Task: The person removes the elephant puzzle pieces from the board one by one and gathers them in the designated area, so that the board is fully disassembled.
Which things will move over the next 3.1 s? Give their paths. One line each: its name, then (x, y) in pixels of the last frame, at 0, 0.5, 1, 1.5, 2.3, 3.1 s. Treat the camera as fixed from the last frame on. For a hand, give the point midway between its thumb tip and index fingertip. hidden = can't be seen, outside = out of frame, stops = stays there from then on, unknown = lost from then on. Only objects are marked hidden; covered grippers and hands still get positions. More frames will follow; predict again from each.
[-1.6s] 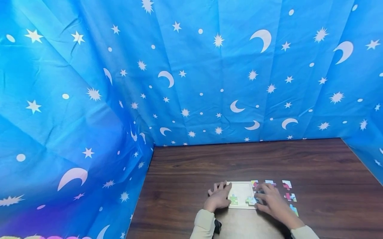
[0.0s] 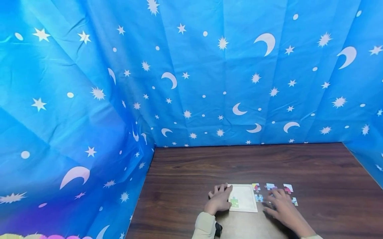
green corner puzzle piece: (234, 202) (234, 203) (235, 201) (246, 202) (263, 210) (264, 213)
right hand: (265, 204) (236, 202) (235, 201) (245, 202) (261, 211) (255, 193)

